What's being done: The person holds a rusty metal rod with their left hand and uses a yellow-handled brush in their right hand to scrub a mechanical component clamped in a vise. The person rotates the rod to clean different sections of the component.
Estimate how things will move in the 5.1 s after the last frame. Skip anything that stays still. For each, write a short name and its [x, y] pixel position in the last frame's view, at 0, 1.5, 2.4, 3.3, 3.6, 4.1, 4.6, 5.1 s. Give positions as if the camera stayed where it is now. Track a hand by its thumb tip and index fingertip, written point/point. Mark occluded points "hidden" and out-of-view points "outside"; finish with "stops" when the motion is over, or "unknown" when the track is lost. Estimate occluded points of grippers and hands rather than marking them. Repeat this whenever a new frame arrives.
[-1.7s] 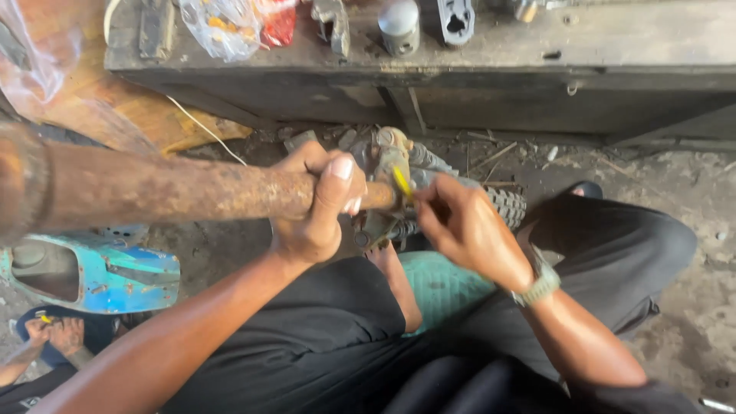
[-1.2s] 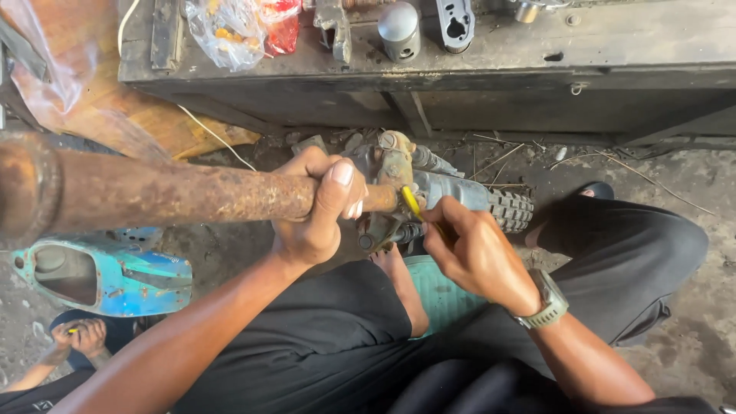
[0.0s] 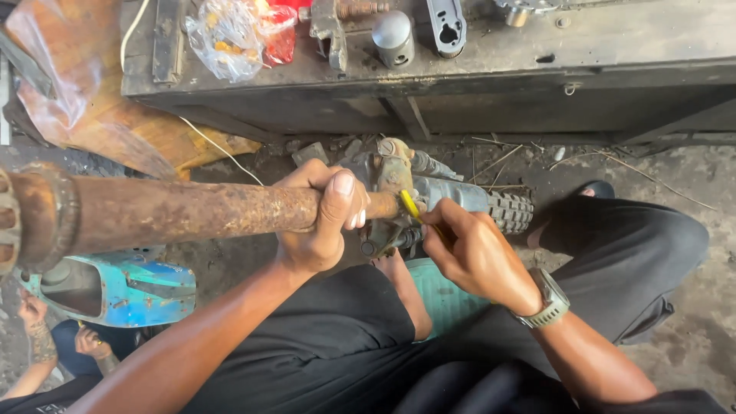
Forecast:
motorcycle fork with rusty steering stem and wheel: [274, 209] [288, 213] [290, 206] [286, 210] [285, 209] [293, 214] [296, 230] [306, 232]
yellow-handled brush: [422, 219] [420, 203] [423, 204] [431, 228] [430, 229] [425, 207] [439, 224] [430, 208]
left hand: [346, 175]/[350, 214] [364, 180]/[363, 218] [367, 174]/[366, 212] [361, 180]/[361, 215] [363, 178]/[362, 213] [372, 184]/[368, 220] [376, 198]/[371, 234] [388, 203]/[379, 237]
right hand: [431, 232]/[430, 232] [425, 217]/[427, 217] [431, 217]/[430, 216] [436, 244]/[437, 246] [436, 243]/[435, 244] [428, 218]/[430, 218] [439, 238]/[447, 238] [432, 214]/[439, 216]

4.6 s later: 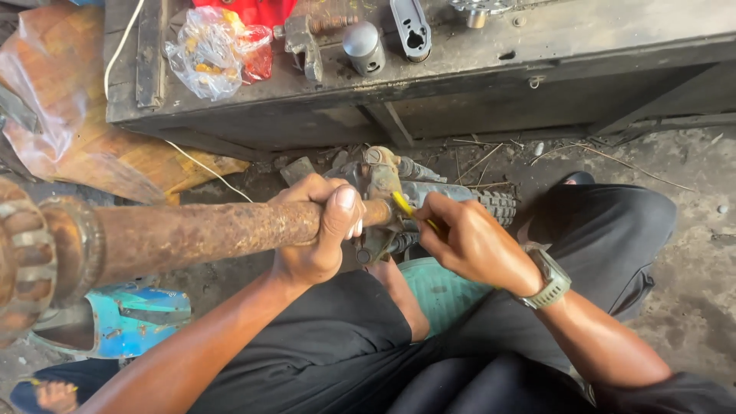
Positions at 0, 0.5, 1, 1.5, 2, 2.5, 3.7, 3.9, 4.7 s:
motorcycle fork with rusty steering stem and wheel: [274, 225] [283, 226] [278, 227] [280, 229] [283, 228] [290, 220] stops
yellow-handled brush: [419, 216] [408, 200] [415, 208] [408, 204] [418, 212] [410, 196] [421, 215] [416, 207] [425, 217]
left hand: [348, 189]/[348, 225] [360, 191]/[356, 227] [351, 188]/[350, 228] [356, 193]/[351, 231] [360, 193]/[353, 228] [365, 184]/[361, 220] [361, 185]/[357, 220] [366, 188]/[362, 224] [365, 190]/[361, 226]
right hand: [420, 230]/[427, 229] [411, 206]/[417, 208] [422, 219]/[426, 221] [413, 209]/[416, 212] [424, 223]/[428, 223] [417, 205]/[418, 209] [426, 228]/[429, 228] [421, 217]/[423, 218] [428, 230]/[433, 234]

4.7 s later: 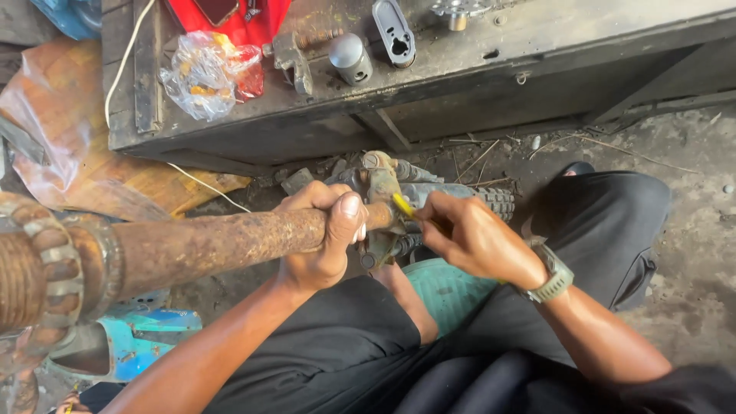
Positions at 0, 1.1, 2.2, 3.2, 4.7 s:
yellow-handled brush: [419, 217] [416, 210] [399, 197] [404, 194] [412, 222]
left hand: [353, 194]/[352, 231] [362, 196]/[358, 232] [356, 195]/[350, 232] [364, 192]/[356, 230] [335, 199]/[336, 237]
right hand: [422, 230]/[428, 233] [421, 218]/[423, 220] [402, 198]/[406, 202] [406, 203]/[411, 204] [419, 234]/[422, 241]

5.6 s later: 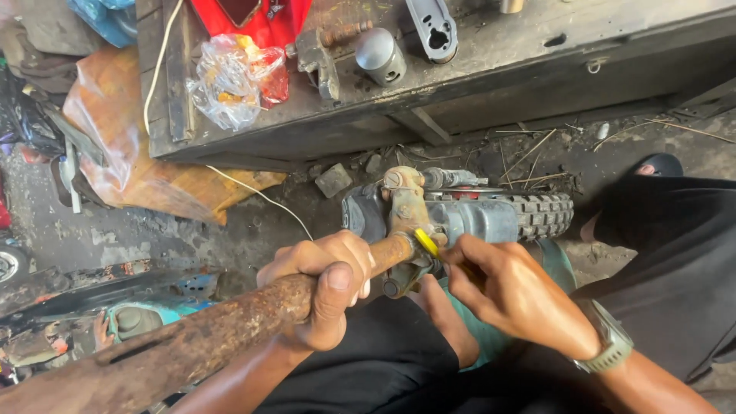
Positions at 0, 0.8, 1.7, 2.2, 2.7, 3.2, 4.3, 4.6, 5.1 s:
motorcycle fork with rusty steering stem and wheel: [274, 305] [269, 296] [262, 283] [268, 279] [259, 266] [263, 262] [260, 253] [274, 239] [273, 168]
yellow-handled brush: [443, 255] [436, 245] [433, 253] [432, 237] [431, 255] [433, 256] [433, 234] [464, 234] [486, 177]
left hand: [343, 265]/[343, 286] [332, 253]/[344, 294] [325, 239]/[332, 284] [330, 236]/[340, 282] [322, 221]/[333, 266] [327, 217]/[339, 259] [325, 203]/[337, 253] [346, 195]/[358, 246] [359, 147]/[354, 184]
right hand: [450, 270]/[480, 281] [439, 260]/[449, 265] [438, 271]/[447, 275] [432, 250]/[438, 253] [431, 269]/[434, 271] [433, 267]/[432, 272] [433, 243]/[432, 241] [470, 250]/[469, 243] [456, 186]/[474, 198]

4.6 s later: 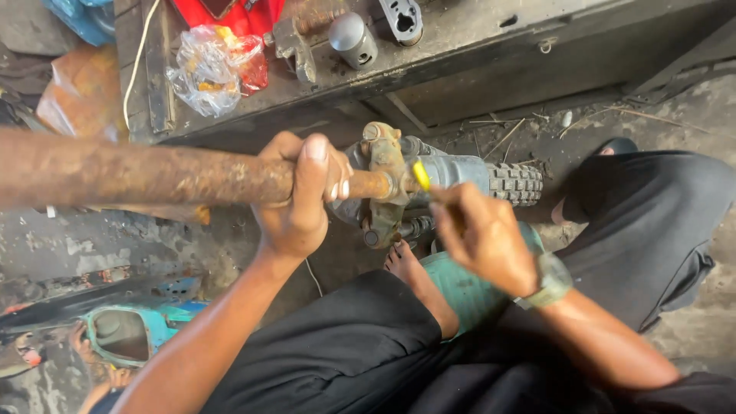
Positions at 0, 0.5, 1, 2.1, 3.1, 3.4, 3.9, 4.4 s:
motorcycle fork with rusty steering stem and wheel: [253, 179] [251, 108] [248, 109] [252, 108] [255, 100] [256, 99] [258, 99] [265, 97]
yellow-handled brush: [435, 195] [451, 138] [439, 138] [450, 131] [466, 117] [464, 122] [469, 124] [465, 130]
left hand: [319, 138]/[332, 190] [328, 87]/[326, 129] [318, 81]/[319, 124] [312, 75]/[316, 120] [320, 70]/[324, 120] [322, 68]/[325, 120] [325, 69]/[331, 118] [332, 69]/[338, 118]
right hand: [442, 210]/[440, 204] [426, 148]/[442, 159] [416, 157]/[430, 168] [415, 149]/[435, 161] [442, 136]/[448, 148] [437, 139]/[455, 154] [434, 138]/[449, 152] [436, 143]/[456, 162]

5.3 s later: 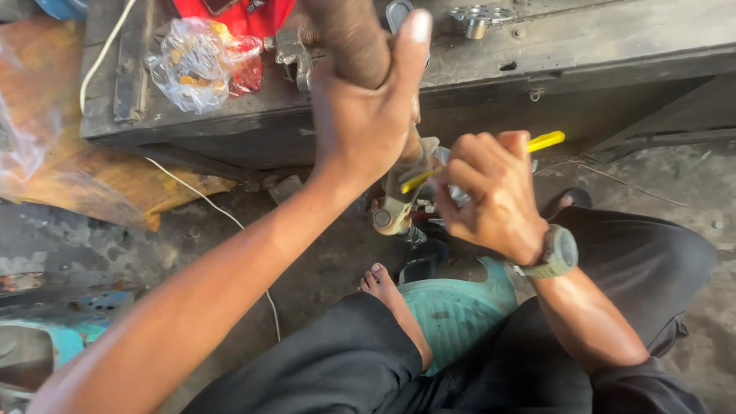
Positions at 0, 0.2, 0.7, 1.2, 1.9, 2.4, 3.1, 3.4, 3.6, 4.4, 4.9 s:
motorcycle fork with rusty steering stem and wheel: [357, 48] [385, 40] [386, 36] [393, 27] [378, 35] [369, 48] [327, 89] [314, 100] [319, 96] [315, 98] [313, 107]
yellow-handled brush: [476, 163] [503, 150] [492, 146] [480, 156] [468, 158] [473, 150] [475, 150] [469, 161] [470, 154] [451, 167] [468, 153]
left hand: [418, 22]/[409, 110] [445, 32]/[393, 102] [430, 30]/[402, 70] [437, 22]/[416, 64] [423, 26]/[398, 68] [412, 41]/[392, 86] [375, 76]/[356, 141] [367, 87]/[363, 143] [368, 80]/[347, 146] [363, 86]/[351, 146] [360, 90]/[355, 148]
right hand: [437, 171]/[455, 189] [465, 154]/[477, 170] [457, 149]/[468, 169] [444, 157]/[462, 178] [433, 165]/[446, 180] [444, 161]/[454, 175] [446, 161]/[456, 169] [440, 175]/[453, 185] [444, 165]/[453, 174] [421, 181]/[437, 195] [442, 161]/[452, 174]

